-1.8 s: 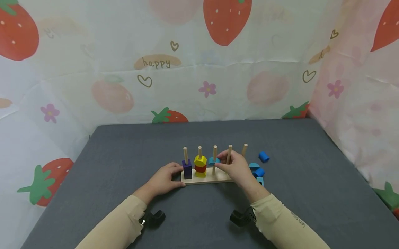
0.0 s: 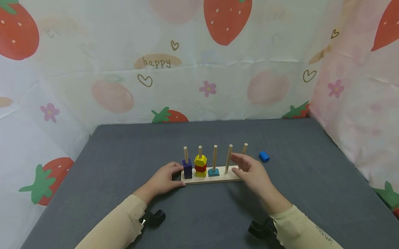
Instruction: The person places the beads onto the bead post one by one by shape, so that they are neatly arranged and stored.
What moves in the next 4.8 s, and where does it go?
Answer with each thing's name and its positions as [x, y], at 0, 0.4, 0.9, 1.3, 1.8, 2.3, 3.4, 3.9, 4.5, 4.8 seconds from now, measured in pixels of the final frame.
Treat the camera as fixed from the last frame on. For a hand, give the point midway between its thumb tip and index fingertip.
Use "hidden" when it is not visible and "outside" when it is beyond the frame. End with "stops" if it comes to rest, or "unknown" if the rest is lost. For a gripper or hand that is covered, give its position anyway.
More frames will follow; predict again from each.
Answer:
teal semicircle bead: [260, 182] [260, 182] [260, 182] [258, 182] [260, 183] [257, 177] [252, 142] [230, 137] [217, 141] [215, 143]
right hand: [227, 159] [242, 163] [257, 171] [252, 178] [254, 177] [250, 171] [246, 143] [225, 137] [212, 141] [211, 142]

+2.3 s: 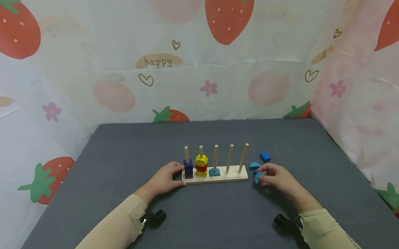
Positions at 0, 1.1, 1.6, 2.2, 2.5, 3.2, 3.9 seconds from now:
teal semicircle bead: [258, 178] [253, 142] [231, 137] [218, 141] [217, 143] [216, 147] [216, 150]
right hand: [251, 171] [247, 143] [227, 137] [214, 141] [213, 142] [212, 147] [214, 148]

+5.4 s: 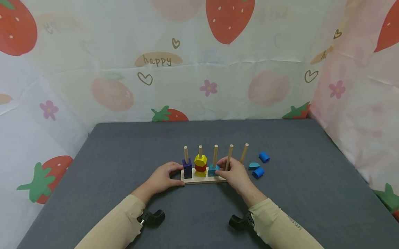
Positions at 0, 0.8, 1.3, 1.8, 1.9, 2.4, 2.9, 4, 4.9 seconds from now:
teal semicircle bead: [254, 166] [254, 166] [254, 166] [254, 166] [254, 166] [254, 166] [251, 167] [254, 161] [237, 131]
right hand: [213, 165] [215, 162] [226, 160] [248, 155] [250, 155] [250, 159] [246, 164] [248, 159] [234, 133]

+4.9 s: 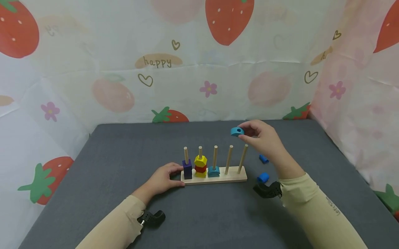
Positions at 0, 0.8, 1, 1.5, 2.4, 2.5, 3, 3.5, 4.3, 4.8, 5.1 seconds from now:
teal semicircle bead: [237, 131] [216, 143] [216, 147] [215, 151] [215, 157] [215, 158] [214, 167] stops
right hand: [233, 133] [213, 144] [213, 147] [213, 150] [215, 155] [215, 155] [214, 162] [215, 163] [233, 162] [255, 166] [257, 170]

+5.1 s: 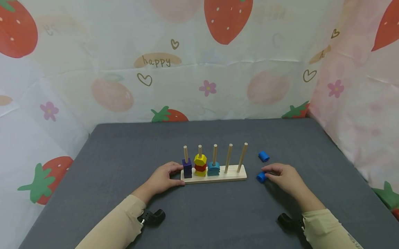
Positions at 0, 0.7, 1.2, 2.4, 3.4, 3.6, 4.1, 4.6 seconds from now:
blue cylinder bead: [262, 177] [264, 178] [265, 175] [239, 138] [231, 142] [231, 144] [231, 146] [230, 149]
right hand: [256, 168] [255, 174] [254, 172] [232, 139] [225, 141] [224, 143] [225, 146] [225, 148]

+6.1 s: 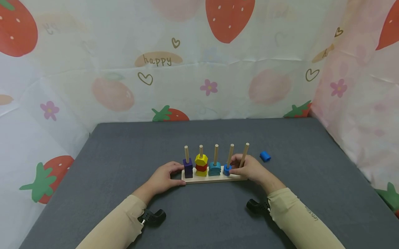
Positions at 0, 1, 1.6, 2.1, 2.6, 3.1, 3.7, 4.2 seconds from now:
blue cylinder bead: [265, 156] [265, 156] [263, 156] [265, 158] [265, 148] [260, 138] [244, 134] [235, 140]
right hand: [225, 166] [257, 144] [255, 151] [256, 154] [257, 145] [251, 134] [236, 132] [229, 138]

